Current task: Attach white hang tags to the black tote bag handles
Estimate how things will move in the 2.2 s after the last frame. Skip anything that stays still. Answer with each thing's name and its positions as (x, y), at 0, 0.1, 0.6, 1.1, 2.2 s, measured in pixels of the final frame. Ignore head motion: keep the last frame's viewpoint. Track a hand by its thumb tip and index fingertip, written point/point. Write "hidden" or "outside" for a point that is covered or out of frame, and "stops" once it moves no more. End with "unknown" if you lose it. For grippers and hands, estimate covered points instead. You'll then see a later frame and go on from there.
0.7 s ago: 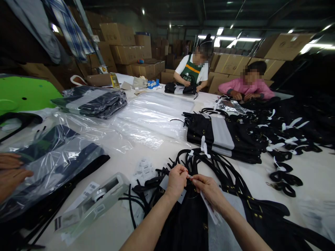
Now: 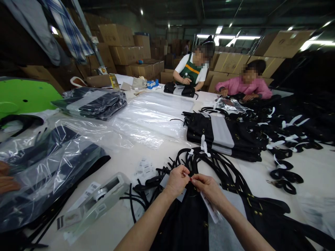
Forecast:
bunch of white hang tags: (210, 207) (210, 207) (209, 199) (197, 196) (192, 195)
left hand: (187, 179)/(189, 175) (186, 178)/(189, 175) (194, 177)/(191, 180) (187, 200)/(185, 194) (200, 219)/(198, 200)
right hand: (192, 179)/(190, 183) (192, 179)/(190, 182) (197, 178)/(197, 179) (197, 194)/(200, 187) (198, 192)/(195, 203)

